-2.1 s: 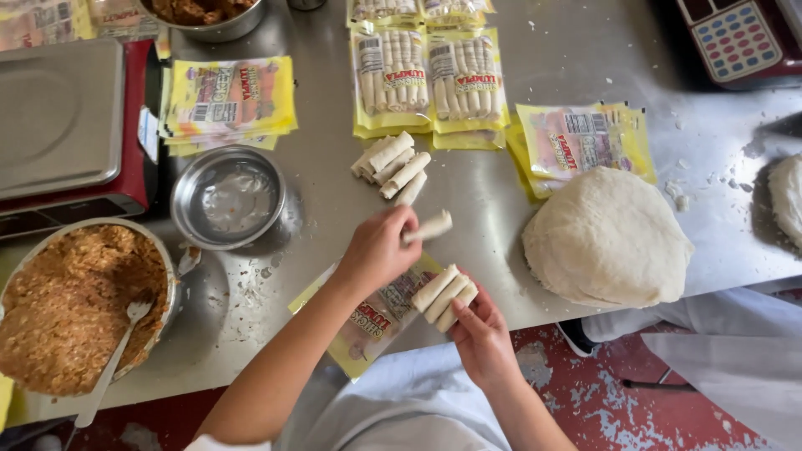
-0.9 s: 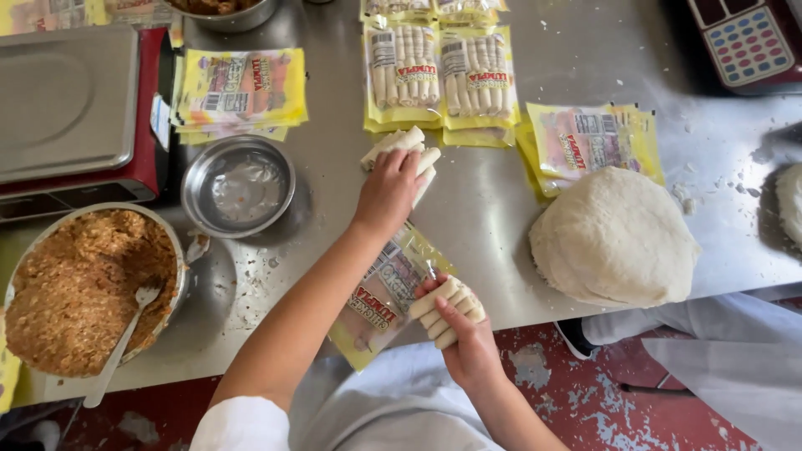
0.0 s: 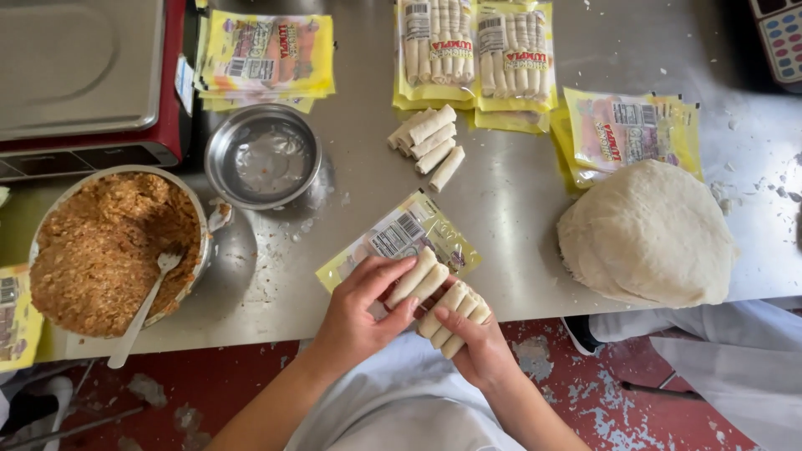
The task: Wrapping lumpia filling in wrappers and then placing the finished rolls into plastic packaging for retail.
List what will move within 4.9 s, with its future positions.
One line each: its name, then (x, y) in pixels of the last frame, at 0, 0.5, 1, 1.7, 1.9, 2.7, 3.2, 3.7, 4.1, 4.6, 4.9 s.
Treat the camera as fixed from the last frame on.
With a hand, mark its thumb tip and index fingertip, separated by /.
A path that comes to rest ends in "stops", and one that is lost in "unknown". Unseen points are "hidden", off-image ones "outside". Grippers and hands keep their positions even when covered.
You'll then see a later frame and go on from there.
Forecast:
yellow and clear lumpia bag: (399, 244) (399, 244) (399, 244) (396, 264) (402, 259) (403, 258) (397, 267) (406, 276) (389, 276) (382, 281) (381, 285)
bunch of lumpia rolls: (445, 308) (436, 317) (408, 287) (277, 199) (335, 339) (359, 293) (374, 280) (433, 272) (414, 261) (405, 258) (405, 258)
left hand: (416, 298)/(417, 261) (407, 314)/(418, 278) (413, 327)/(390, 255) (277, 239)/(252, 171) (315, 361)/(334, 300) (361, 339)/(339, 290) (367, 329)/(351, 279) (392, 261)/(408, 272) (391, 276)/(411, 250) (333, 311)/(333, 316) (423, 151)/(414, 129)
right hand: (437, 306)/(429, 283) (437, 307)/(423, 274) (419, 278)/(401, 250) (371, 321)/(366, 323) (377, 313)/(373, 312) (367, 303)/(363, 313) (356, 308)/(354, 317) (344, 321)/(351, 331) (358, 340)/(353, 325) (387, 319)/(380, 266) (387, 316)/(389, 261)

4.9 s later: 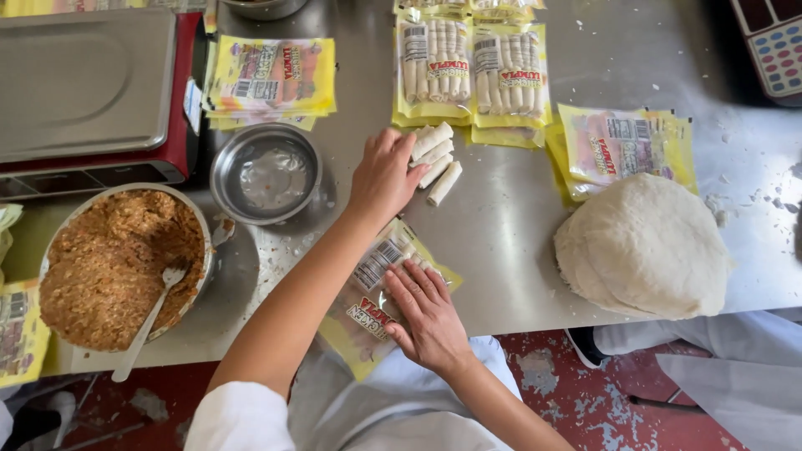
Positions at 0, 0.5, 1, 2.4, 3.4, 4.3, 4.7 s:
yellow and clear lumpia bag: (382, 298) (382, 298) (365, 302) (372, 290) (390, 280) stops
single lumpia roll: (403, 145) (349, 171) (273, 310) (377, 261) hidden hidden hidden
left hand: (421, 168)/(411, 147) (344, 180)/(340, 171) (264, 317)/(268, 302) (354, 316)/(361, 277) (405, 151)/(403, 146) (420, 160)/(408, 136) (422, 159)/(411, 135)
right hand: (385, 328)/(387, 275) (382, 324)/(386, 275) (411, 293)/(402, 264) (426, 274)/(415, 248) (468, 140)/(474, 132) (428, 153)/(438, 146) (460, 143)/(451, 123)

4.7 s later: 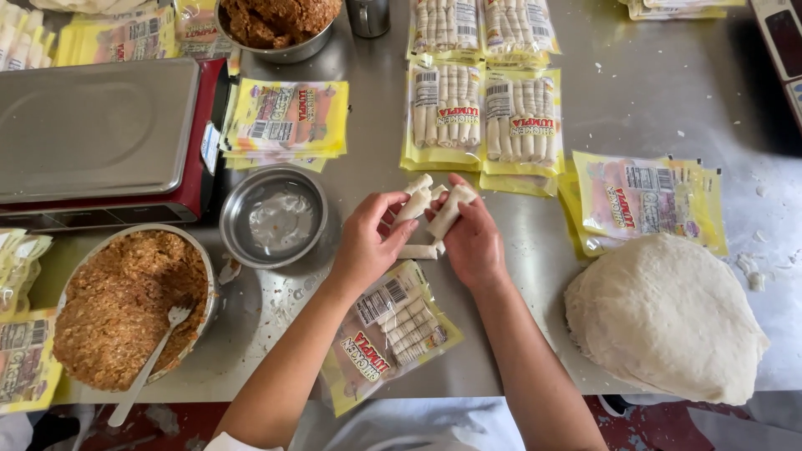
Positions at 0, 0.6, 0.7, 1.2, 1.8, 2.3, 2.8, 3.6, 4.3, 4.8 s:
bunch of lumpia rolls: (441, 210) (452, 200) (457, 196) (418, 215) (496, 208) (461, 222) (495, 206) (450, 221) (432, 310) (388, 390)
left hand: (420, 221)/(409, 196) (413, 244)/(414, 225) (405, 260)/(404, 243) (408, 222)/(397, 193) (460, 239)/(450, 200) (422, 209)/(425, 179) (423, 218)/(419, 207) (428, 217)/(430, 180) (408, 327)/(410, 274) (352, 367)/(337, 325)
right hand: (462, 201)/(453, 179) (448, 203)/(460, 172) (456, 199)/(468, 169) (427, 220)/(431, 185) (471, 193)/(480, 168) (446, 202)/(447, 195) (484, 194)/(491, 165) (437, 216)/(441, 194) (403, 304)/(404, 307) (375, 378)/(378, 387)

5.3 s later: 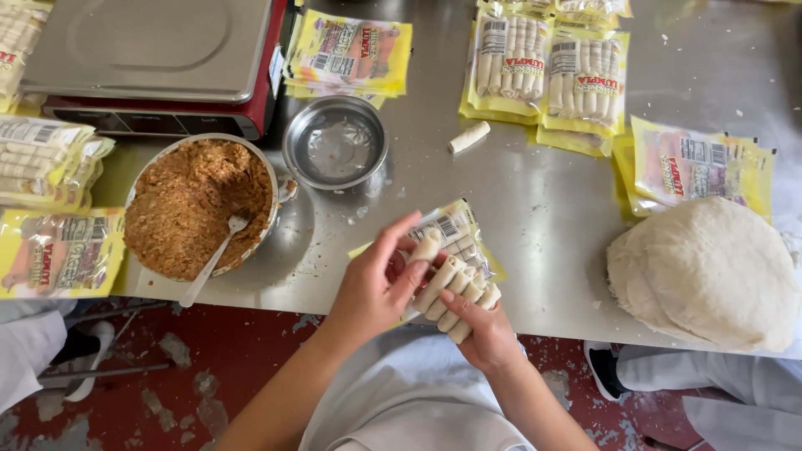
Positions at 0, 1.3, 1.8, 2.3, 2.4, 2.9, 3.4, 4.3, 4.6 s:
yellow and clear lumpia bag: (445, 241) (445, 241) (434, 262) (430, 260) (432, 260) (440, 257) (451, 253) stops
bunch of lumpia rolls: (454, 291) (359, 276) (353, 328) (370, 314) (380, 318) (430, 278) (431, 283) (439, 278) (439, 278)
single lumpia roll: (469, 137) (469, 137) (469, 137) (469, 137) (469, 137) (469, 137) (469, 137) (482, 186) (480, 246)
left hand: (424, 264)/(413, 215) (349, 300)/(357, 249) (344, 354)/(347, 294) (367, 345)/(360, 293) (376, 352)/(365, 297) (429, 312)/(411, 258) (432, 317)/(426, 261) (469, 178)/(492, 177) (489, 265)/(475, 246)
right hand: (437, 286)/(434, 271) (505, 280)/(511, 256) (486, 271)/(490, 259) (415, 327)/(413, 329) (414, 325)/(413, 331) (417, 323)/(414, 322) (423, 319)/(417, 279) (450, 311)/(462, 269) (495, 273)/(497, 239)

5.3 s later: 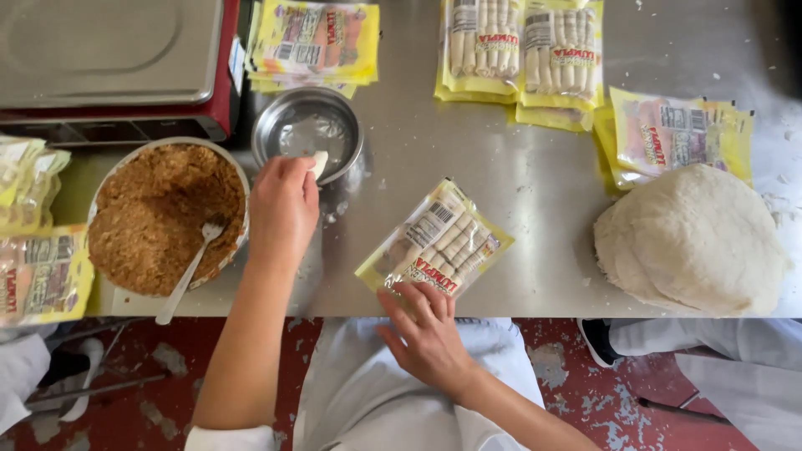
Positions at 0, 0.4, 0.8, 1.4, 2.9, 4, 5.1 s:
yellow and clear lumpia bag: (435, 248) (434, 251) (435, 253) (432, 253) (76, 68) (74, 46) (585, 41)
single lumpia roll: (315, 167) (356, 315) (388, 262) hidden hidden hidden hidden
left hand: (307, 183)/(312, 174) (339, 336)/(344, 329) (371, 277)/(362, 257) (372, 287)/(363, 286) outside/(19, 168) (36, 39)/(35, 50) (589, 100)/(606, 60)
right hand: (385, 324)/(384, 299) (397, 306)/(392, 308) (395, 309)/(389, 311) (417, 313)/(401, 306) (379, 292)/(374, 283) (388, 292)/(386, 279) (423, 288)/(418, 281)

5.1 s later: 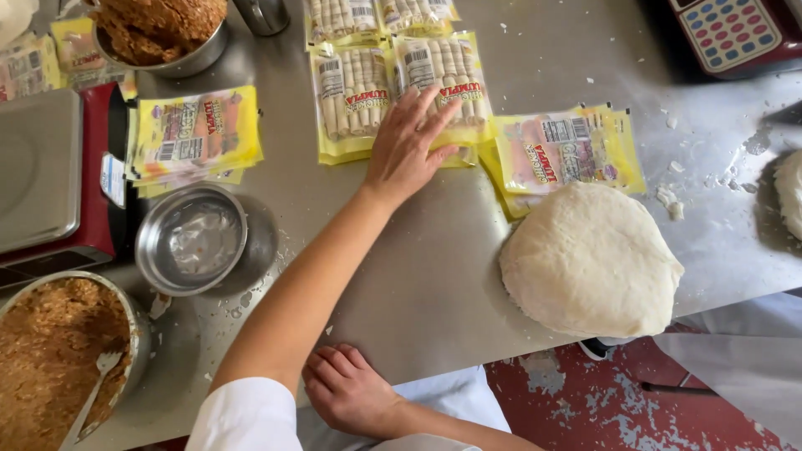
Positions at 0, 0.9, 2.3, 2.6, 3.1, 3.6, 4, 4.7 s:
thin round lumpia wrappers: hidden (603, 252) (357, 283) (330, 346) (305, 360) (330, 344) (302, 358) (322, 352)
left hand: (454, 144)/(452, 108) (586, 318)/(599, 296) (294, 317)/(321, 282) (346, 433)/(345, 388) (320, 405)/(336, 394) (247, 376)/(249, 348) (330, 407)/(321, 399) (302, 384)/(305, 368)
right hand: (310, 384)/(306, 375) (357, 381)/(354, 375) (518, 390)/(497, 372) (394, 360)/(391, 358) (337, 404)/(347, 384) (379, 368)/(384, 356) (363, 394)/(351, 391) (368, 362)/(381, 344)

